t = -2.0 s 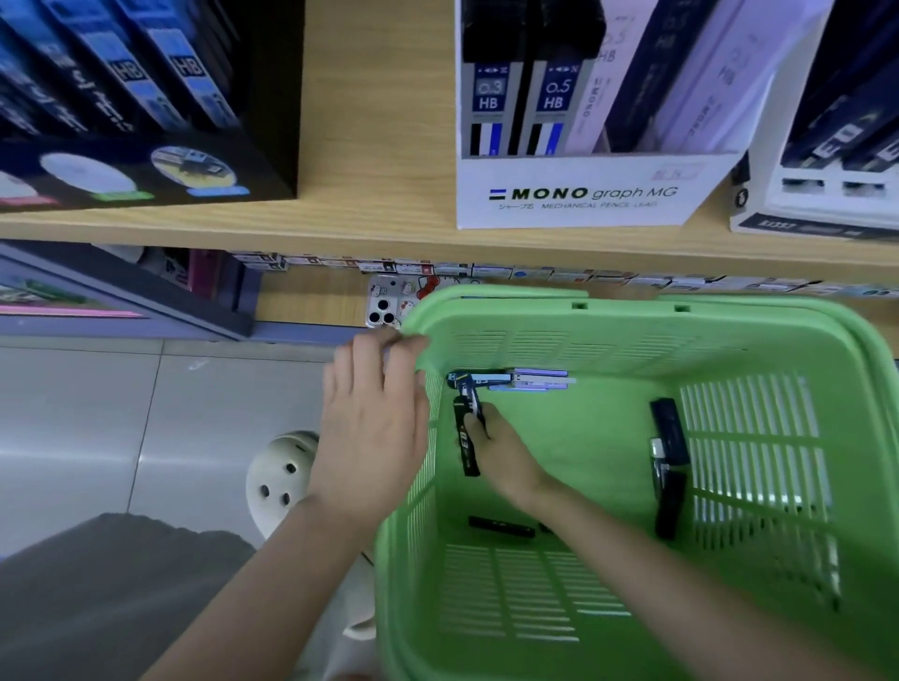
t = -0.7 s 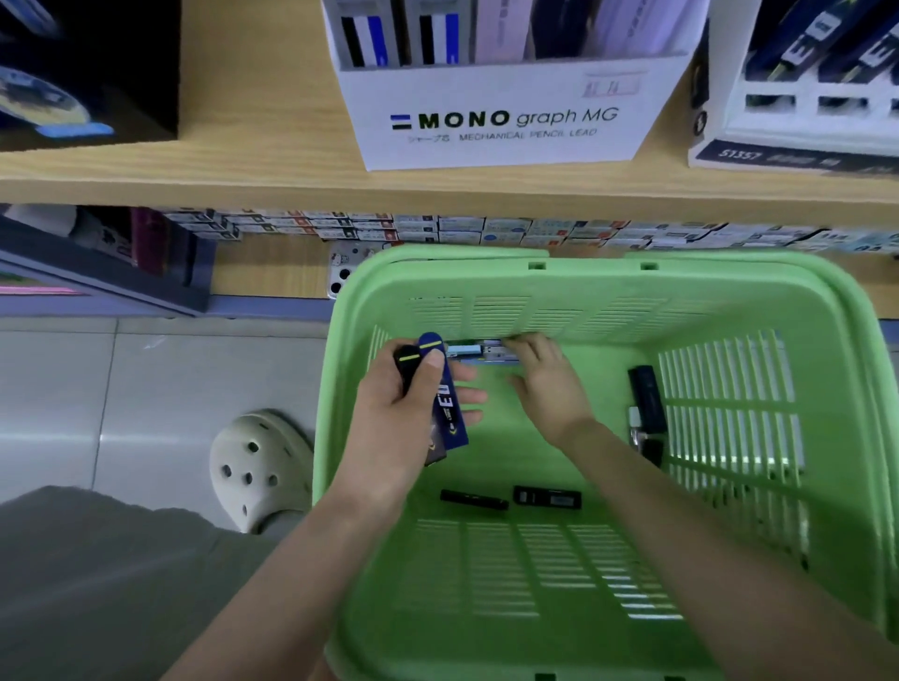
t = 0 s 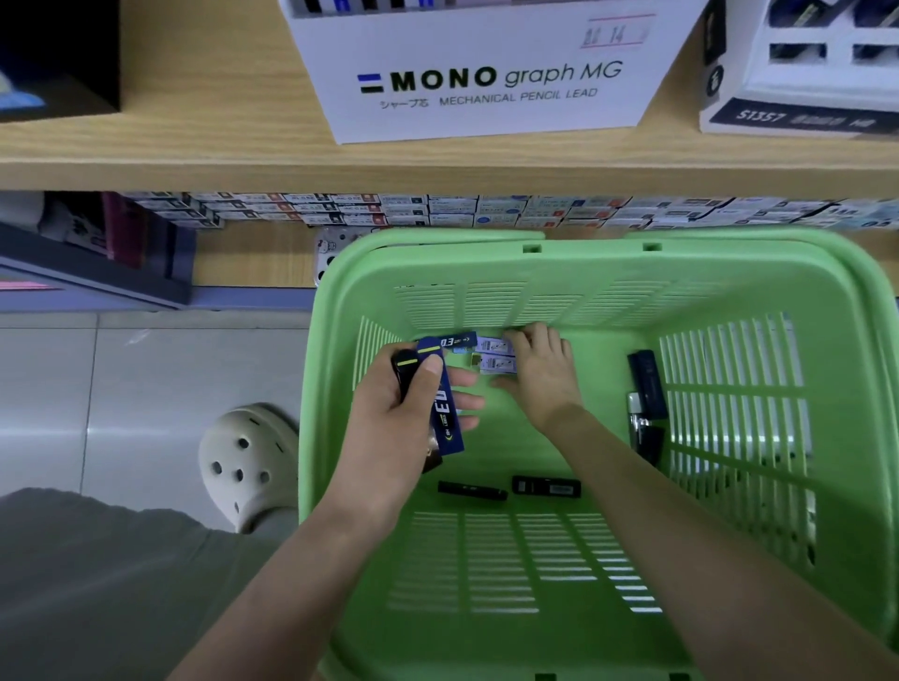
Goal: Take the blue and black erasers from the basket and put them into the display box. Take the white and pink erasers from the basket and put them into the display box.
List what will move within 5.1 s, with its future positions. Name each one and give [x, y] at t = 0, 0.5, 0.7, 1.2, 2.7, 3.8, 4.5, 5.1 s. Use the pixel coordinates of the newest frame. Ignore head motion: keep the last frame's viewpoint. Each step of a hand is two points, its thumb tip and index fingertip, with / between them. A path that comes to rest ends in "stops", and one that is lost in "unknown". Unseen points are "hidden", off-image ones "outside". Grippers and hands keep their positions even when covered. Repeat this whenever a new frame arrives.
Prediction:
black lead case: [407, 379] [409, 386] [410, 392] [404, 396] outside outside outside hidden
blue 0.3 lead case: [441, 400] [440, 414] [440, 426] [423, 414] hidden hidden hidden hidden
purple lead case with olive cap: [494, 344] [497, 363] [511, 382] [529, 397] hidden outside stops
purple lead case with olive cap: [496, 364] [503, 376] [494, 378] [482, 391] hidden hidden hidden hidden
pale grey lead case: hidden [504, 387] [505, 390] [506, 406] hidden hidden hidden hidden
left hand: [432, 353]/[452, 355] [430, 365]/[452, 372] [432, 377]/[451, 384] [469, 385]/[447, 386] unknown
right hand: [494, 375]/[508, 329] [516, 397]/[524, 373] [538, 398]/[526, 374] [485, 385]/[485, 396] unknown

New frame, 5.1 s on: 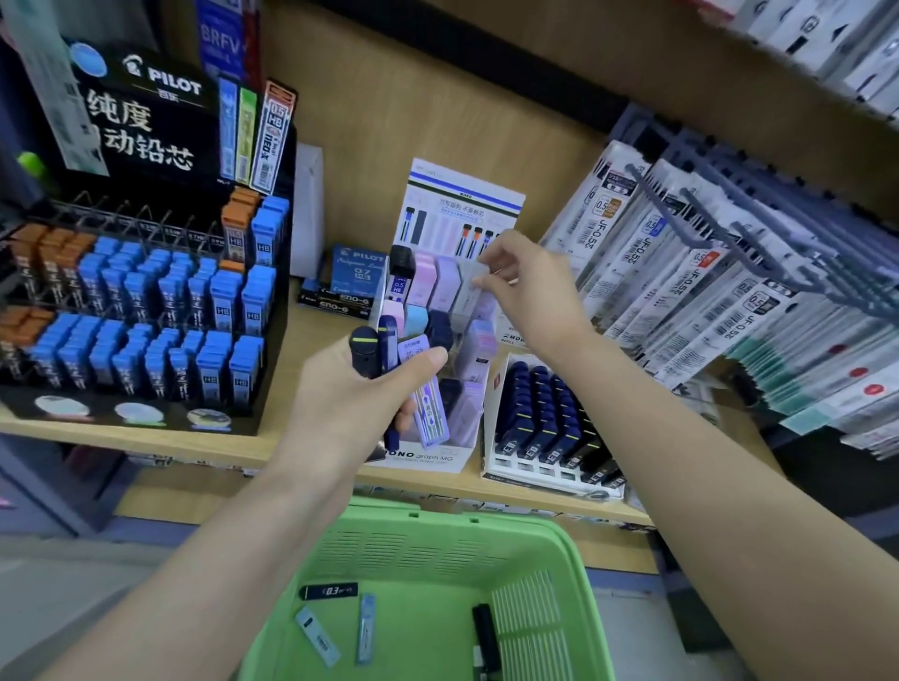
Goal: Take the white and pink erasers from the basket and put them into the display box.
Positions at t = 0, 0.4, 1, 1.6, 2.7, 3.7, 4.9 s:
black lead case: [365, 362] [357, 352] [361, 351] [494, 439] [646, 472] [642, 519] [465, 459]
blue 0.3 lead case: [389, 376] [381, 360] [383, 362] [513, 439] [655, 497] [660, 497] [548, 445]
purple lead case with olive cap: [424, 392] [418, 381] [424, 353] [567, 478] [728, 470] [709, 474] [709, 474]
left hand: [440, 349]/[411, 368] [429, 336]/[409, 354] [431, 339]/[424, 340] [552, 461]/[547, 435] [684, 463]/[673, 476] [659, 461]/[682, 465] [495, 452]/[489, 448]
right hand: [476, 277]/[480, 265] [475, 284]/[477, 279] [436, 364]/[411, 391] [569, 487]/[579, 491] [739, 455]/[752, 456] [643, 511]/[649, 504] [586, 428]/[586, 427]

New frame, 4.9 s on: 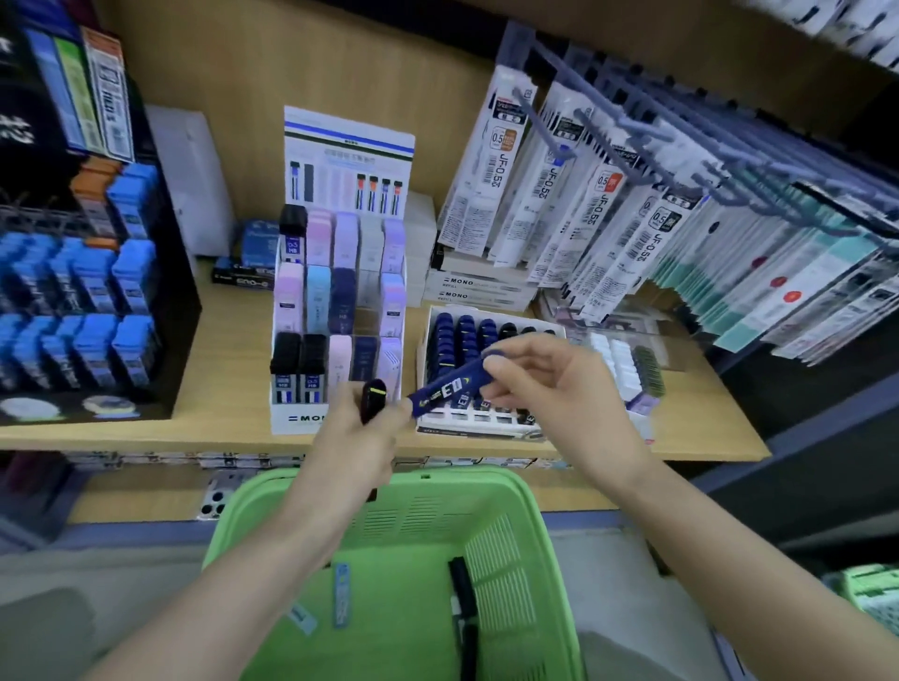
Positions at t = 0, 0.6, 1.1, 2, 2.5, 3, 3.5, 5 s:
black lead case: [372, 410] [337, 385] [359, 389] [574, 396] [532, 401] [518, 402] [514, 407] hidden
light blue lead case: [340, 594] [340, 594] [340, 594] [340, 594] [340, 594] [340, 594] [340, 594] [328, 553]
left hand: [403, 399]/[398, 397] [345, 380]/[353, 382] [360, 390]/[362, 391] [515, 383]/[533, 364] [475, 391]/[494, 365] [479, 387]/[510, 356] [437, 413]/[457, 392] [328, 547]/[326, 557]
right hand: [487, 363]/[483, 360] [462, 371]/[456, 371] [444, 384]/[441, 369] [588, 390]/[595, 382] [535, 387]/[527, 373] [529, 391]/[515, 382] [522, 404]/[516, 393] [313, 590]/[320, 565]

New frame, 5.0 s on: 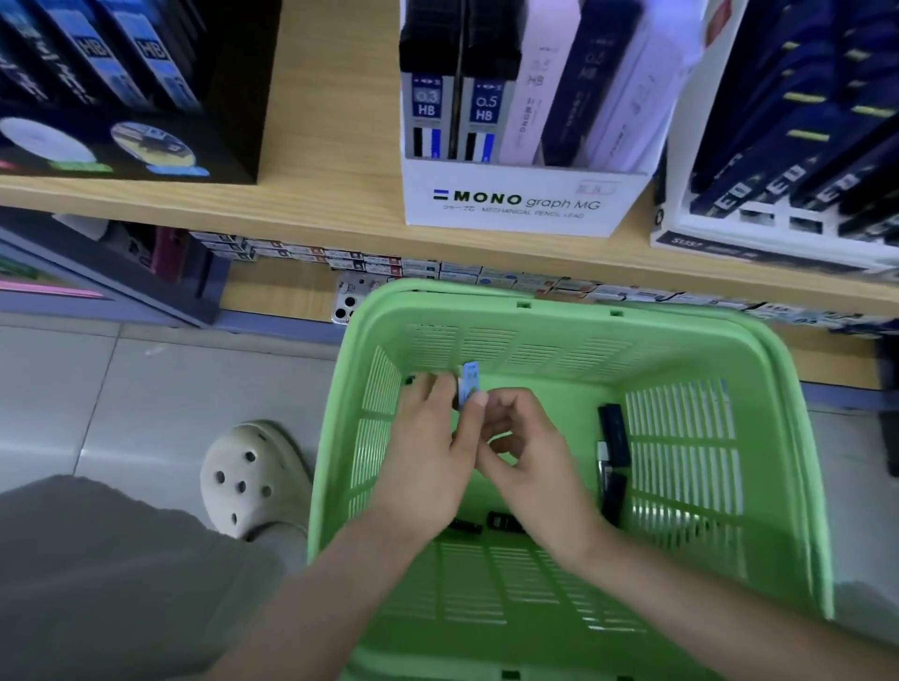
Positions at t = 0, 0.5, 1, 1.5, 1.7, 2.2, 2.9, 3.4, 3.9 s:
light blue lead case: [468, 383] [465, 390] [466, 403] [480, 407] [477, 400] [470, 380] [459, 456] hidden hidden
pair of navy lead cases: [614, 434] [610, 423] [580, 433] [508, 415] [509, 432] [493, 405] [476, 396] [457, 393] [416, 423]
white-capped clear lead case: [603, 463] [603, 463] [603, 463] [603, 463] [603, 463] [603, 463] [531, 473] [440, 520] [479, 457]
navy lead case: [506, 522] [506, 522] [506, 522] [506, 522] [506, 522] [517, 536] [538, 474] [449, 519] [488, 462]
blue 0.3 lead case: [465, 527] [465, 527] [465, 527] [465, 527] [465, 527] [465, 527] [465, 527] [434, 537] [470, 482]
left hand: [478, 390]/[473, 398] [468, 385]/[482, 399] [470, 401]/[484, 419] [505, 403]/[504, 415] [515, 438]/[520, 437] [501, 413]/[507, 403] [490, 397]/[491, 403] [472, 398]/[476, 409] [442, 423]/[420, 452]
right hand: [459, 436]/[469, 411] [584, 448]/[620, 422] [579, 436]/[596, 428] [503, 395]/[506, 406] [522, 403]/[511, 419] [509, 540]/[513, 537] [528, 485]/[533, 472] [434, 536]/[439, 533] [460, 459]/[471, 482]

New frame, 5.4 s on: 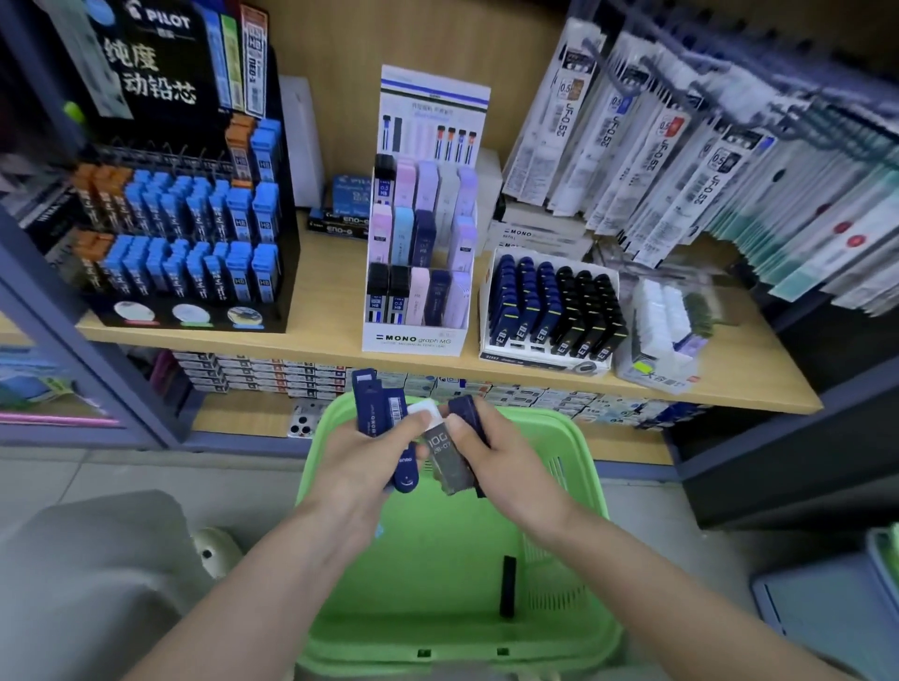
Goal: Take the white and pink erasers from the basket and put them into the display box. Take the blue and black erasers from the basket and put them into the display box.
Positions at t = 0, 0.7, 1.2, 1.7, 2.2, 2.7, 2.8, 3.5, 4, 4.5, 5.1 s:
pair of navy lead cases: [369, 404] [309, 268] [259, 229] [271, 229] [289, 233] [367, 269] [385, 279] [514, 373] [570, 370] [582, 372] [561, 350]
white-capped clear lead case: [441, 445] [361, 309] [317, 270] [328, 268] [350, 274] [420, 318] [456, 322] [719, 333] [679, 344] stops
navy lead case: [468, 425] [458, 332] [429, 272] [428, 292] [432, 296] [437, 297] [438, 297] stops
blue 0.3 lead case: [400, 440] [323, 298] [274, 261] [287, 261] [304, 262] [375, 298] [396, 306] [547, 409] [608, 404] [624, 400] [618, 388]
left hand: [435, 410]/[425, 418] [369, 286]/[353, 296] [324, 240]/[311, 242] [334, 240]/[319, 243] [349, 246]/[336, 245] [422, 285]/[414, 287] [440, 297]/[432, 298] [547, 389]/[534, 403] [600, 378]/[590, 382] [601, 375]/[605, 373] [586, 350]/[587, 354]
right hand: [442, 410]/[433, 420] [460, 325]/[449, 342] [436, 254]/[446, 259] [440, 277]/[441, 268] [447, 289]/[445, 270] [416, 322]/[410, 276] [453, 320]/[450, 284] [722, 322]/[739, 322] [682, 331]/[692, 321] [690, 331]/[692, 314] [586, 399]/[587, 397]

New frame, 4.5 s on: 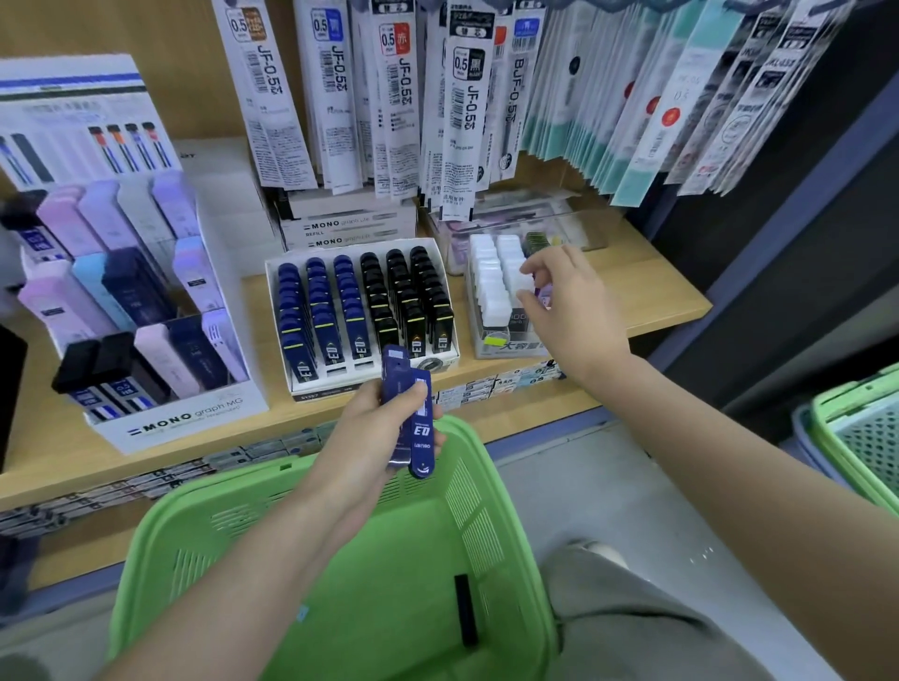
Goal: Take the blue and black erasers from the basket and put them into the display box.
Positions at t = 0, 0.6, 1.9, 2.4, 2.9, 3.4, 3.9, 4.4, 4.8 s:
light blue lead case: hidden hidden [170, 501] [166, 486] [172, 474] [185, 477] [183, 480] [186, 466] [179, 470]
pair of navy lead cases: [399, 386] [358, 371] [134, 405] [139, 382] [140, 381] [152, 378] [151, 380] [159, 374] [148, 377]
blue 0.3 lead case: [420, 425] [395, 418] [241, 405] [234, 387] [319, 328] [325, 344] [318, 345] [325, 351] [322, 353]
left hand: [423, 381]/[429, 375] [388, 360]/[396, 363] [184, 406]/[174, 416] [183, 390]/[180, 399] [184, 381]/[187, 374] [195, 385]/[199, 380] [199, 389]/[199, 385] [195, 377]/[195, 372] [191, 380]/[189, 375]
right hand: [526, 283]/[524, 262] [390, 431]/[406, 420] [277, 381]/[259, 379] [284, 351]/[264, 350] [342, 304]/[328, 291] [334, 319]/[321, 309] [324, 327]/[315, 315] [330, 341]/[315, 316] [339, 345]/[308, 330]

